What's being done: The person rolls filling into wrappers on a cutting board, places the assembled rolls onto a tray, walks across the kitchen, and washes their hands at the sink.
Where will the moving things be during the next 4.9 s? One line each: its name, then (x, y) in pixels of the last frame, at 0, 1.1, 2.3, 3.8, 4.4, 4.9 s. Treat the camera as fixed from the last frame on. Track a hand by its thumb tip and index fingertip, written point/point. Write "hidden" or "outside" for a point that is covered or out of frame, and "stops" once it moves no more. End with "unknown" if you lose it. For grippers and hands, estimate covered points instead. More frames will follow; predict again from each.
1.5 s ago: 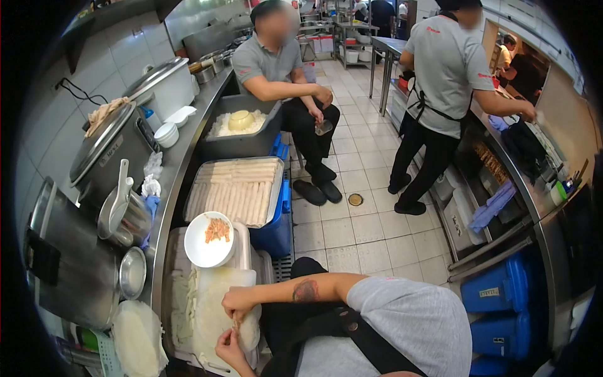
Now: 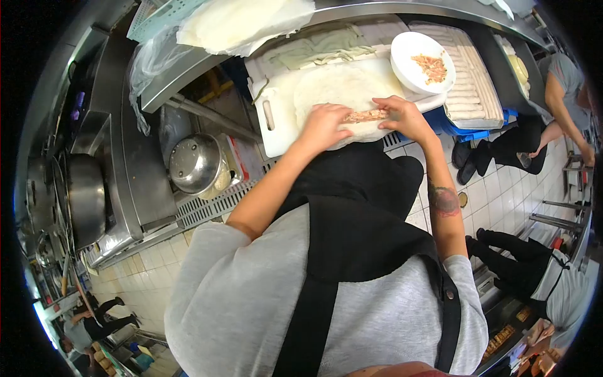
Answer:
left hand: (349, 132)/(350, 113) (364, 122)/(361, 116) (314, 128)/(313, 118) (337, 125)/(332, 110) (339, 117)/(336, 103) (342, 79)/(348, 75)
right hand: (382, 126)/(375, 106) (371, 120)/(372, 115) (395, 125)/(397, 112) (368, 88)/(370, 86) (350, 113)/(345, 99) (346, 119)/(345, 108)

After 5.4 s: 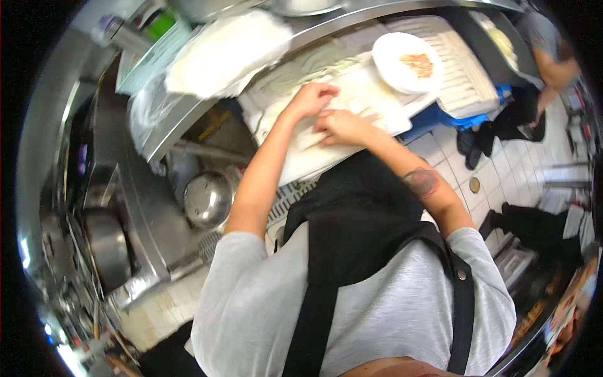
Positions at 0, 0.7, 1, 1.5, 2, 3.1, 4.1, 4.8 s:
left hand: (328, 97)/(335, 91) (353, 95)/(358, 93) (354, 96)/(359, 94) (346, 98)/(356, 96) (336, 98)/(341, 90) (319, 148)/(319, 140) (319, 149)/(319, 140) (313, 138)/(308, 134)
right hand: (324, 144)/(319, 133) (360, 132)/(356, 123) (349, 136)/(346, 126) (342, 139)/(339, 130) (327, 147)/(326, 137) (374, 130)/(373, 121) (378, 128)/(375, 117) (373, 116)/(374, 113)

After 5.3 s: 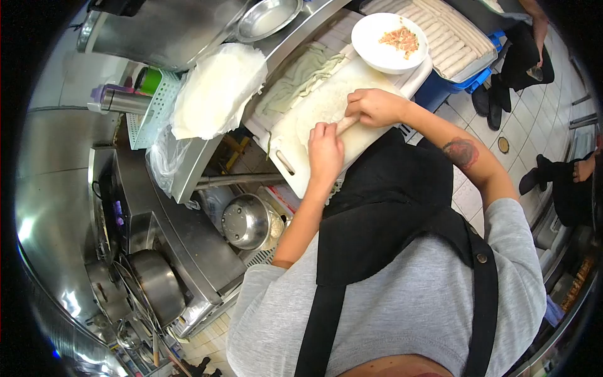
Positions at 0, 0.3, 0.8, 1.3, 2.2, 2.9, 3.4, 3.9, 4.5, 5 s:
spring roll (thin wrapper with filling): (344, 123) (344, 124) (350, 119) (328, 135) (335, 126) (342, 126) (349, 120) (346, 121) stops
left hand: (335, 138)/(336, 125) (334, 141)/(331, 129) (316, 158)/(308, 149) (315, 160)/(309, 160) (327, 150)/(325, 146) (320, 155)/(317, 149) stops
right hand: (361, 121)/(352, 115) (361, 122)/(353, 115) (393, 99)/(386, 88) (352, 121)/(341, 118) (324, 135)/(309, 140) (328, 132)/(321, 136) (385, 95)/(398, 101) (376, 95)/(381, 96) (376, 107)/(376, 103) (373, 108)/(364, 103)

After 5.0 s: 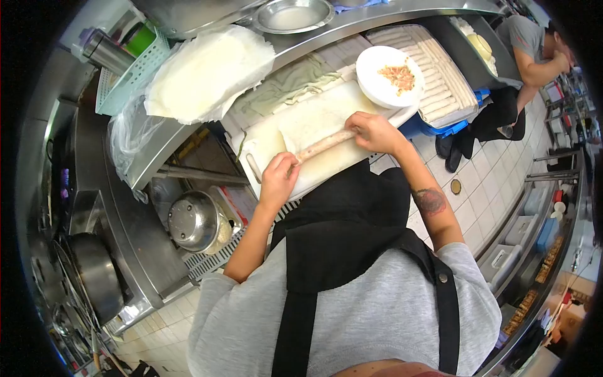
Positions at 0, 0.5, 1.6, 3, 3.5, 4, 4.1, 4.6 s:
spring roll (thin wrapper with filling): (326, 143) (331, 140) (319, 134) (323, 132) (316, 126) stops
left hand: (298, 167)/(295, 162) (297, 166)/(295, 162) (285, 148)/(286, 146) (294, 151)/(297, 138) (285, 138)/(287, 134) (310, 138)/(310, 125) (306, 140)/(308, 125) (296, 133)/(302, 124)
right hand: (360, 136)/(353, 129) (370, 135)/(370, 122) (354, 119)/(342, 112) (353, 126)/(345, 116) (346, 113)/(341, 110) (331, 128)/(317, 119) (332, 127)/(318, 118) (334, 117)/(326, 112)

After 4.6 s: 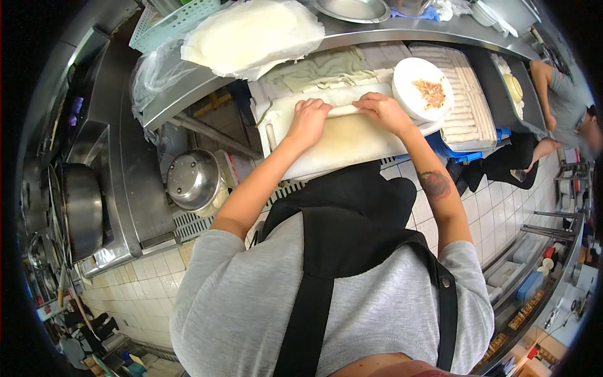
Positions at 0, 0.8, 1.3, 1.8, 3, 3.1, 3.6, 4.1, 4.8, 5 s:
spring roll (thin wrapper with filling): (343, 110) (343, 104) (344, 121) (340, 106) (340, 139) (336, 124) (341, 145) (334, 111) (346, 152) (365, 162)
left hand: (321, 116)/(329, 109) (336, 112)/(339, 97) (341, 155)/(340, 126) (344, 130)/(335, 94) (339, 167)/(335, 121) (340, 150)/(333, 102) (337, 182)/(335, 134) (341, 132)/(333, 88) (329, 146)/(331, 124) (337, 138)/(339, 117)
right hand: (362, 111)/(356, 104) (351, 110)/(345, 100) (354, 141)/(350, 119) (338, 117)/(340, 91) (331, 150)/(340, 121) (330, 129)/(338, 102) (331, 169)/(342, 130) (329, 123)/(337, 86) (341, 155)/(342, 149) (356, 167)/(360, 161)

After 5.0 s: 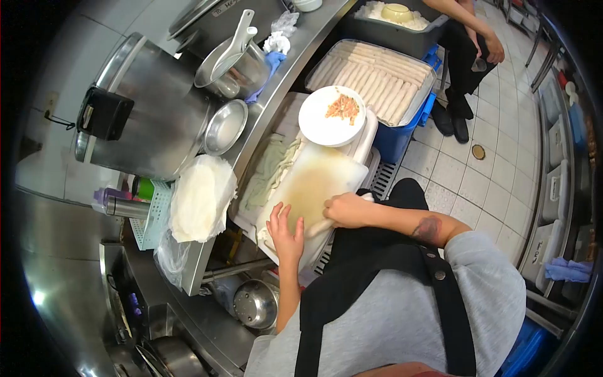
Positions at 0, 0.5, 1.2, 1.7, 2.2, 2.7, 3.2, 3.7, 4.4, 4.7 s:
spring roll (thin wrapper with filling): (339, 214) (434, 116) (394, 68) hidden hidden hidden hidden hidden hidden hidden
thin round pale wrapper sheet: (201, 199) (201, 199) (201, 199) (201, 199) (197, 200) (162, 191) (270, 193) (314, 206) (315, 206) (319, 203)
left hand: (301, 219)/(289, 206) (321, 203)/(306, 189) unknown
right hand: (335, 224)/(335, 216) (427, 119)/(429, 112) (397, 72)/(396, 67) (406, 112)/(406, 100) (445, 141)/(444, 134) (427, 143)/(426, 136) (314, 182)/(290, 198) (308, 201)/(299, 184) (326, 178)/(318, 167) (326, 170)/(317, 161)

